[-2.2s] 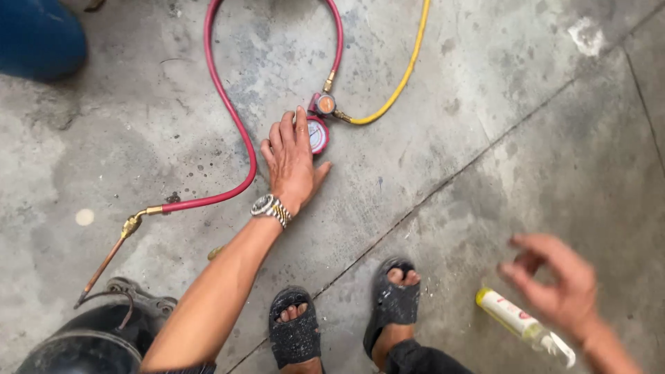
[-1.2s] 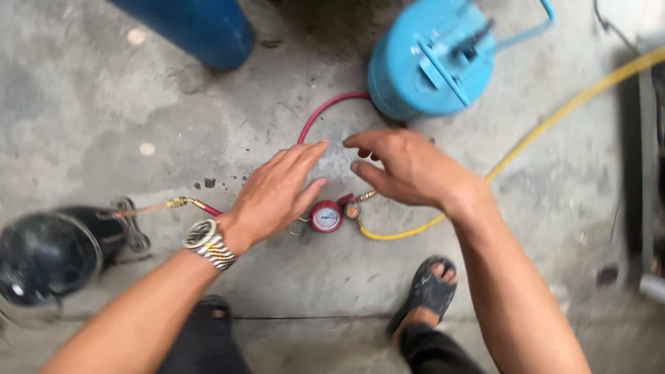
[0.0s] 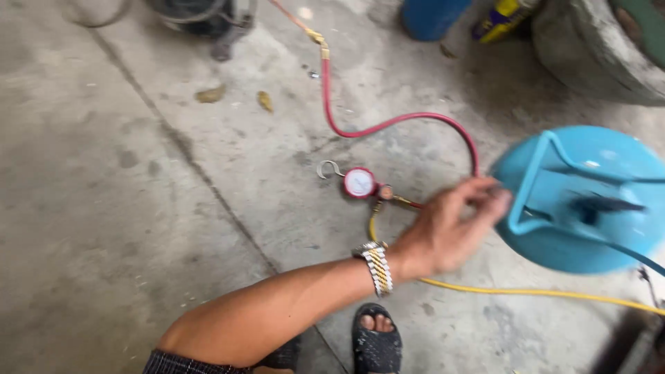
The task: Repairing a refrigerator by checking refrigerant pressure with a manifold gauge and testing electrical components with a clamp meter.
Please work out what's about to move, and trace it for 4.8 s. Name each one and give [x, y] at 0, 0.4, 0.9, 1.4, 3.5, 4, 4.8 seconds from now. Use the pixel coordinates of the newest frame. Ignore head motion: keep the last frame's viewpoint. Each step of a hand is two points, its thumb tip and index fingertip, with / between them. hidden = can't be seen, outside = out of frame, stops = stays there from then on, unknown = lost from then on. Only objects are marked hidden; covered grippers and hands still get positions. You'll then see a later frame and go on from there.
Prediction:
light blue refrigerant tank: [493, 178] [417, 210] [178, 240] [388, 262] [641, 164] stops
left hand: [499, 196]/[494, 187] [351, 187]/[361, 214] [174, 215]/[163, 243] [314, 206]/[329, 211] [334, 307]/[359, 296] unknown

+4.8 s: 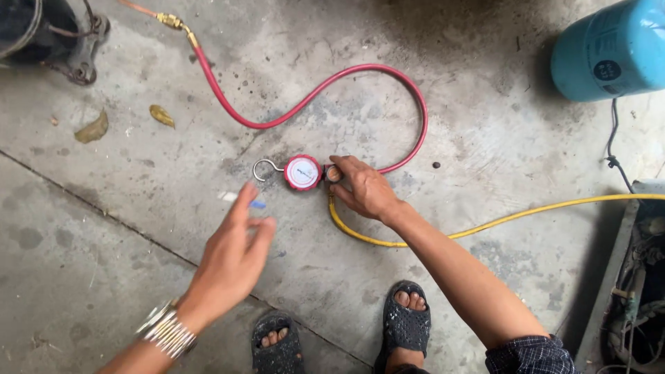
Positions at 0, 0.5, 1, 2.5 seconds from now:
cigarette with blue filter: [241, 199] [276, 173] [281, 162] [282, 164]
left hand: [272, 222]/[248, 182] [306, 205]/[284, 162] [314, 192]/[287, 150] [313, 194]/[289, 153]

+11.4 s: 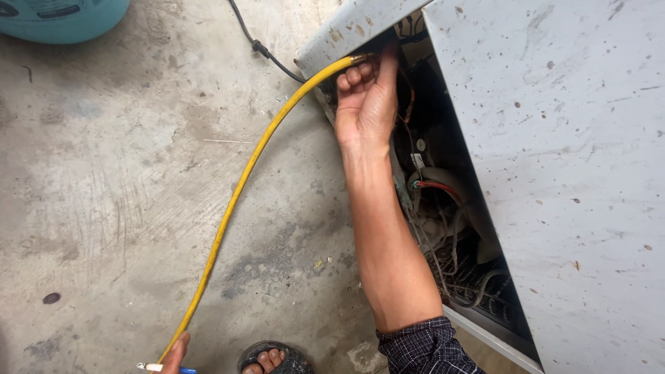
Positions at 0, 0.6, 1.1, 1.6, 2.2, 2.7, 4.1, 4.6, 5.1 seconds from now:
cigarette with blue filter: hidden hidden [159, 367] [183, 356] [171, 357] [194, 351] hidden hidden hidden
right hand: [392, 45]/[374, 64] [391, 45]/[374, 67] [359, 119]/[344, 105] [392, 218]/[421, 196] [363, 227]/[407, 198] [355, 229]/[393, 202] outside outside outside

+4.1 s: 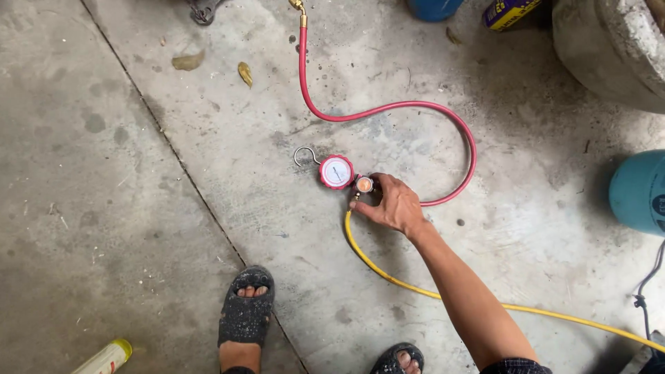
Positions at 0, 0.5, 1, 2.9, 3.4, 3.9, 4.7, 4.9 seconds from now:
red manifold gauge with hoses: [341, 175] [345, 176] [357, 177] [370, 164] stops
cigarette with blue filter: hidden hidden hidden hidden hidden [317, 249] [283, 238] [287, 239]
right hand: [352, 204]/[372, 179] [356, 197]/[372, 183] [368, 200]/[386, 179] [378, 189]/[397, 174] stops

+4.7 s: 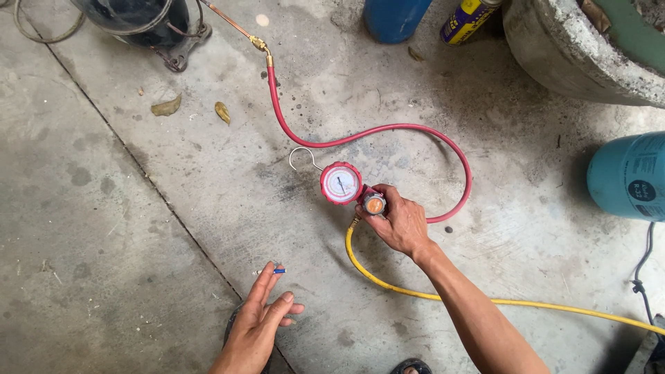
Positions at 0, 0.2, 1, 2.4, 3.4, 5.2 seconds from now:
red manifold gauge with hoses: [347, 186] [348, 187] [349, 192] [348, 194] [349, 194] [343, 204]
cigarette with blue filter: [271, 271] [275, 273] [279, 271] [281, 272] [283, 274] [311, 305]
left hand: [287, 297]/[273, 264] [292, 297]/[276, 266] [298, 296]/[280, 263] [299, 298]/[278, 265] [301, 298]/[282, 266] [332, 325]/[330, 264]
right hand: [359, 211]/[375, 192] [360, 210]/[375, 194] [361, 216]/[376, 200] [359, 217]/[374, 198] [361, 220]/[376, 197] [358, 230]/[375, 206]

